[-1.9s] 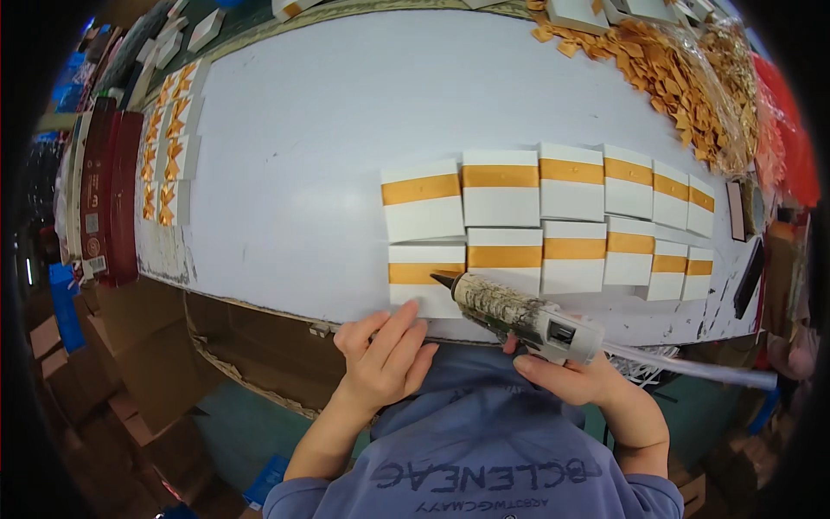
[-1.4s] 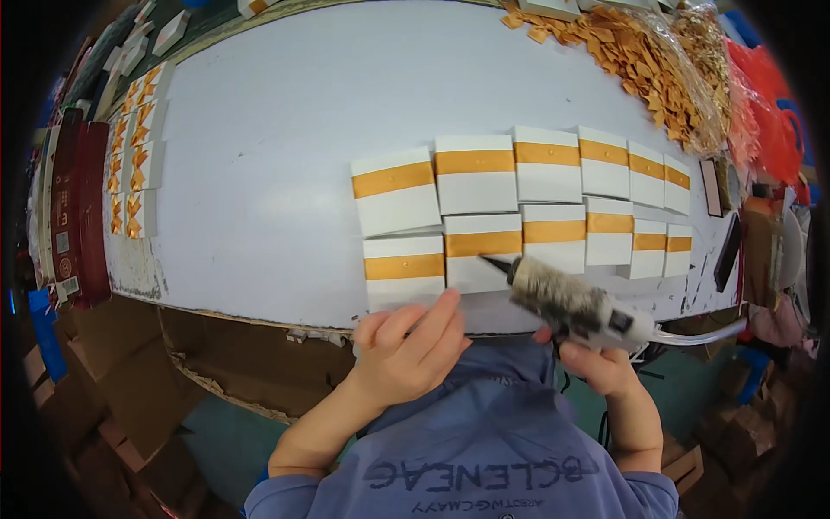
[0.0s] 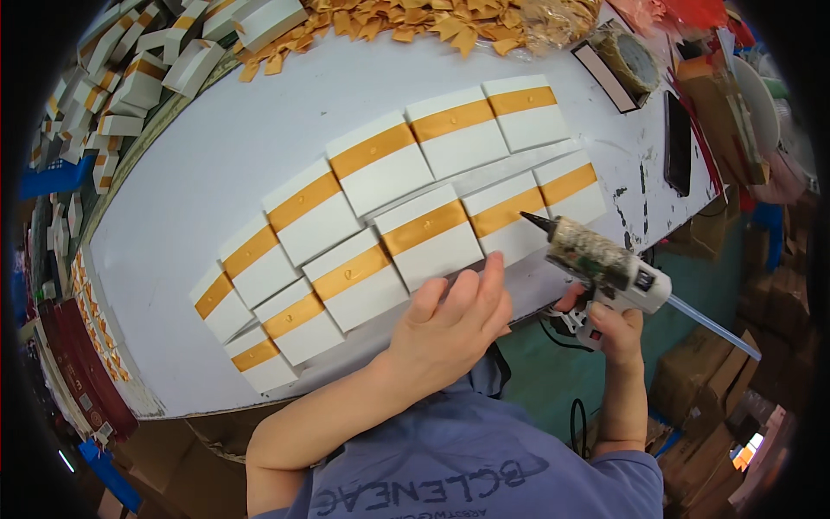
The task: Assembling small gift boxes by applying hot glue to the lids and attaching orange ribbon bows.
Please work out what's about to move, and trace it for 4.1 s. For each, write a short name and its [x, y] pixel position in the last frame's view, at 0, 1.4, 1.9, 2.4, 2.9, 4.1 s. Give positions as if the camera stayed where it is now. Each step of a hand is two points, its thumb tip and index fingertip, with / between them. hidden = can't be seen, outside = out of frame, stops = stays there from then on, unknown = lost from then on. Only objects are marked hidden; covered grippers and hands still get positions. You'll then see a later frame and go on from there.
white hot glue gun: [607, 269] [662, 71] stops
orange ribbon bow: hidden hidden [361, 67] [162, 227] [197, 308] [222, 297]
left hand: [494, 323]/[494, 301] [354, 351]/[332, 323] [286, 313]/[260, 292] [179, 221]/[176, 228] [202, 310]/[194, 299] [218, 313]/[216, 281]
right hand: [590, 312]/[579, 274] [651, 107]/[671, 109] [379, 64]/[383, 56] [191, 190]/[185, 182] [211, 280]/[223, 278] [305, 55]/[312, 44]

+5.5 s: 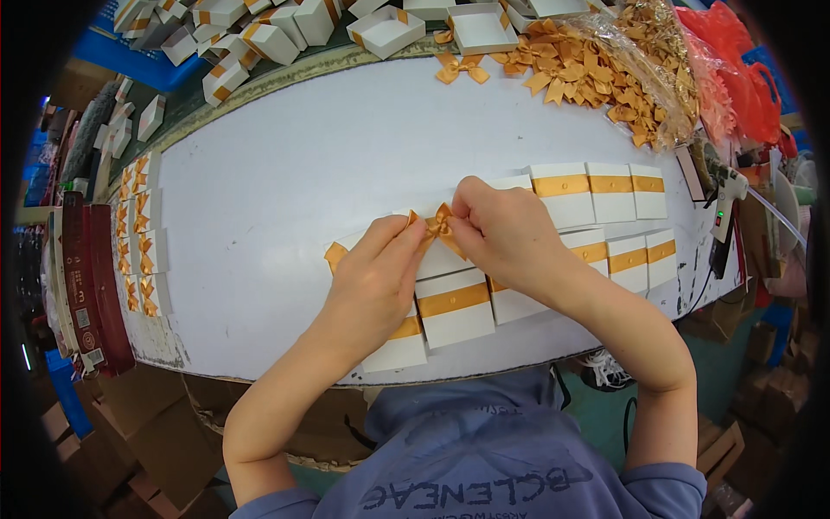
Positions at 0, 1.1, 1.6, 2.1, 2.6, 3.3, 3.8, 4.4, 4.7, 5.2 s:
orange ribbon bow: [460, 67] [438, 139] [510, 193] [500, 205] [512, 202] [541, 199] stops
orange ribbon bow: hidden hidden hidden hidden hidden [579, 120] [572, 185] [577, 188] [585, 184] [585, 184]
orange ribbon bow: hidden hidden hidden hidden hidden hidden hidden hidden [582, 90] [572, 124]
left hand: [417, 251]/[425, 224] [432, 131]/[425, 90] [477, 204]/[492, 180] [477, 230]/[486, 205] [468, 238]/[496, 204] [542, 121]/[533, 118] [537, 204]/[551, 179] [528, 215]/[563, 188] [548, 161]/[568, 130] [589, 131]/[603, 93]
right hand: [453, 221]/[464, 217] [472, 122]/[470, 95] [519, 176]/[522, 171] [513, 196]/[523, 197] [553, 90]/[554, 87] [579, 132]/[585, 122] [571, 182]/[579, 187] [594, 89]/[599, 83] [593, 98]/[592, 95] [649, 128]/[628, 124]

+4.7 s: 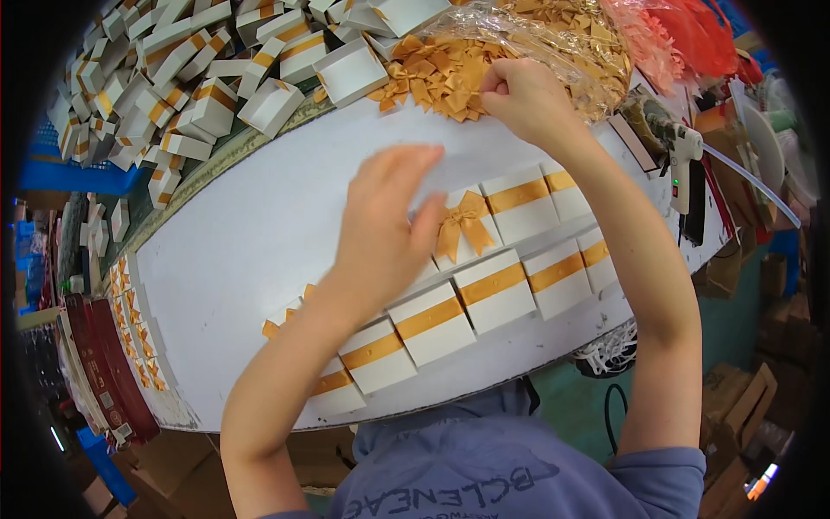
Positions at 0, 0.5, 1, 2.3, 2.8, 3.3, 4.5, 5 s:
orange ribbon bow: [490, 88] [468, 149] [522, 194] stops
orange ribbon bow: hidden hidden hidden [471, 95] [588, 153] [580, 174] [571, 186] [571, 186]
orange ribbon bow: hidden hidden hidden hidden hidden hidden [492, 120] [346, 256]
left hand: [431, 200]/[443, 160] [456, 159]/[453, 113] [507, 205]/[519, 180] [457, 103]/[430, 100] [561, 156]/[540, 151] [556, 183]/[565, 163] [471, 134]/[489, 100] [333, 236]/[312, 238]
right hand: [492, 98]/[493, 94] [527, 129]/[511, 129] [533, 182]/[542, 186] [486, 104]/[491, 107] [575, 154]/[571, 155] [583, 162]/[588, 171] [481, 118]/[488, 119] [355, 223]/[363, 222]

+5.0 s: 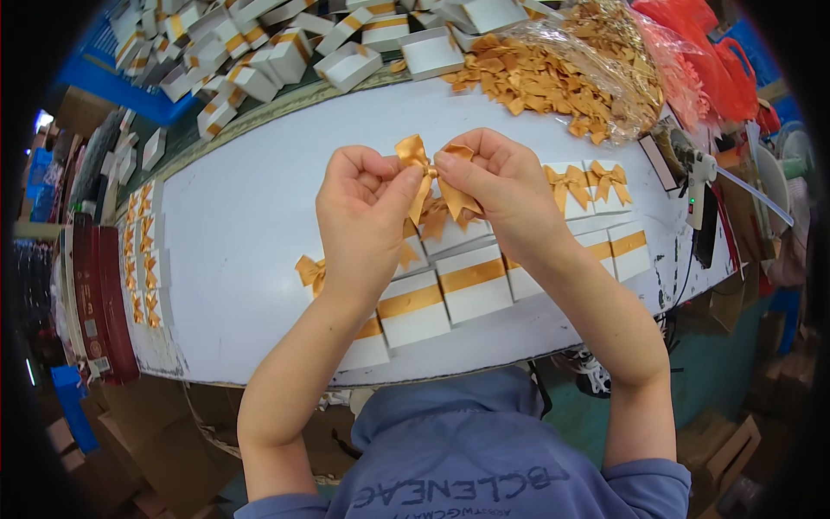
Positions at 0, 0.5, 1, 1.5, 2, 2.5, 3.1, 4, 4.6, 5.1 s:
orange ribbon bow: [432, 175] [362, 349] [358, 327] [363, 333] [344, 330] stops
orange ribbon bow: hidden hidden hidden [526, 98] [415, 145] [402, 287] [407, 300] [380, 296] stops
orange ribbon bow: hidden hidden hidden hidden hidden [449, 156] [449, 156] [418, 202] [461, 265] [472, 274]
left hand: [411, 168]/[390, 166] [342, 350]/[339, 338] [342, 340]/[341, 322] [338, 358]/[358, 328] [405, 196]/[381, 190] [384, 295]/[381, 273] [402, 318]/[402, 295] [415, 198]/[395, 190] [452, 272]/[427, 249] [458, 289]/[464, 267]
right hand: [440, 154]/[439, 163] [375, 335]/[386, 331] [368, 322]/[380, 321] [524, 99]/[528, 91] [437, 162]/[449, 165] [408, 269]/[414, 270] [428, 291]/[441, 290] [445, 203]/[448, 197] [473, 256]/[478, 263] [483, 263]/[499, 266]

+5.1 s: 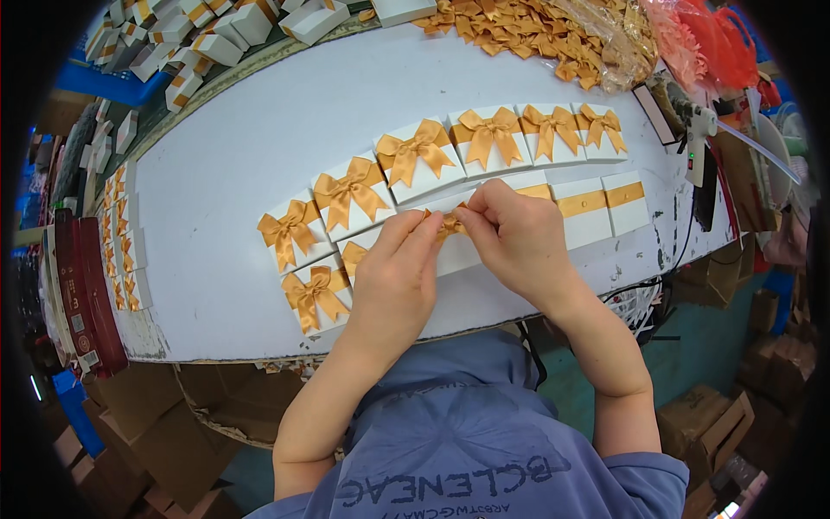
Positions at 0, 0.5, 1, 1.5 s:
orange ribbon bow: hidden hidden [504, 25] [454, 67]
left hand: [434, 243]/[440, 217] [421, 261]/[445, 222] [422, 265]/[447, 223] [465, 81]/[447, 69]
right hand: [462, 213]/[479, 216] [501, 80]/[508, 68] [501, 35]/[508, 28] [476, 92]/[460, 80]

